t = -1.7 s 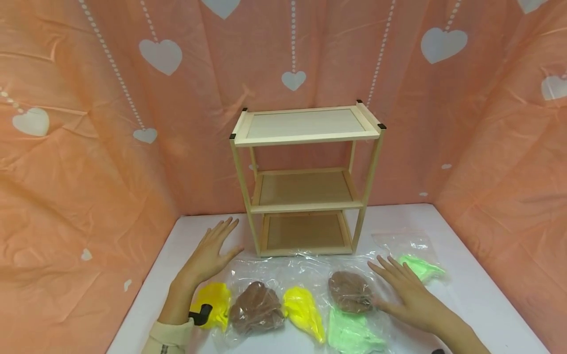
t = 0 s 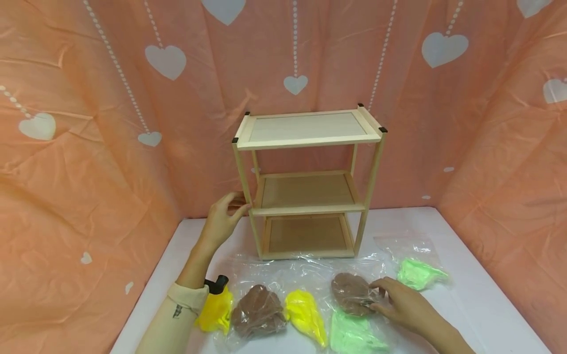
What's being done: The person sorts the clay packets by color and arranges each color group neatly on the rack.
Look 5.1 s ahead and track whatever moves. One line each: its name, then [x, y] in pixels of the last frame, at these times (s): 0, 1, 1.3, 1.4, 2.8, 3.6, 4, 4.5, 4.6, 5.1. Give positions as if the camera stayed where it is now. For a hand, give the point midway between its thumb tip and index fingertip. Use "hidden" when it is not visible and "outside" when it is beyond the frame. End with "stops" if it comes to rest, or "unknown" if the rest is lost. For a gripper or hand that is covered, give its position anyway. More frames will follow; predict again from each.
small brown clay packet: [353, 293] [353, 292] [350, 287] [349, 285] [328, 207] [304, 147] [287, 125] [276, 117] [274, 118] [272, 124]
right hand: [367, 300] [371, 291] [369, 284] [370, 283] [364, 212] [336, 147] [316, 127] [298, 119] [295, 120] [287, 124]

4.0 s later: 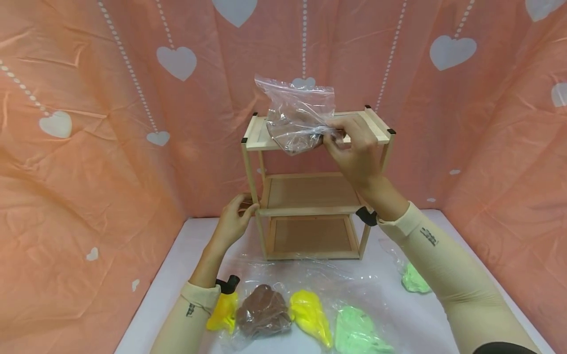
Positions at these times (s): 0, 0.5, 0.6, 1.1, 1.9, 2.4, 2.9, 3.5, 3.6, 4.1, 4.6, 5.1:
small brown clay packet: [295, 126] [284, 117] [282, 118] [280, 125] stops
right hand: [325, 128] [307, 120] [304, 121] [295, 125] [296, 127] [303, 152] [300, 202] [287, 257] [285, 267] [280, 302] [276, 315] [280, 320]

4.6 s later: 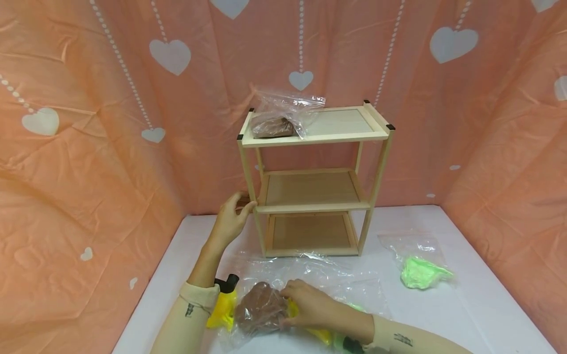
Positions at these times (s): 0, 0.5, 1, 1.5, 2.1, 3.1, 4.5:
large brown clay packet: [261, 308] [260, 307] [262, 308] [263, 308] [272, 302] [301, 271] [339, 199]
right hand: [275, 314] [278, 318] [280, 315] [280, 309] [290, 299] [324, 270] [381, 201]

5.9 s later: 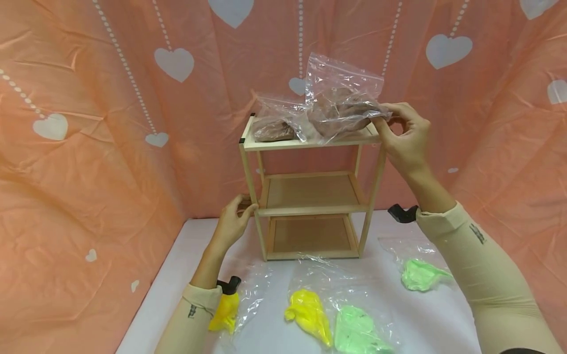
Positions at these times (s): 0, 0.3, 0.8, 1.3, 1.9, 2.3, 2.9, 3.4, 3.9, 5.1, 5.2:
large brown clay packet: hidden [341, 111] [338, 119] stops

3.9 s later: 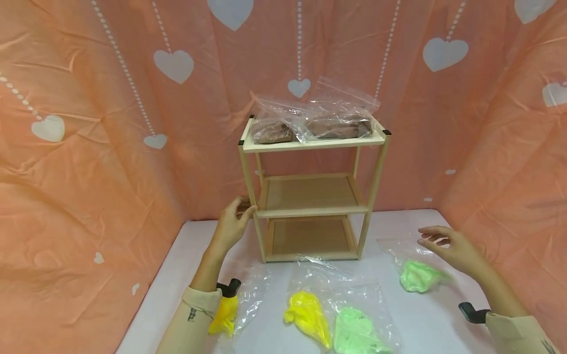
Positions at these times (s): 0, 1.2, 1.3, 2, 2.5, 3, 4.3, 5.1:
light green clay packet: [421, 276] [421, 275] [419, 276] [408, 265] [403, 248] [404, 240] [358, 246] [316, 216]
right hand: [416, 238] [438, 279] [438, 278] [427, 273] [424, 259] [428, 254] [383, 254] [339, 230]

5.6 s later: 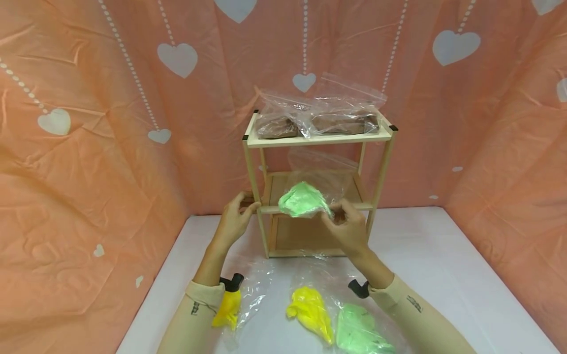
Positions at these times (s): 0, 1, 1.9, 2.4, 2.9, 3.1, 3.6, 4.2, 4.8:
light green clay packet: [302, 200] [285, 191] stops
right hand: [322, 213] [301, 200] [296, 198] [313, 204] [329, 229] [332, 244] [340, 280] [352, 326] [356, 346]

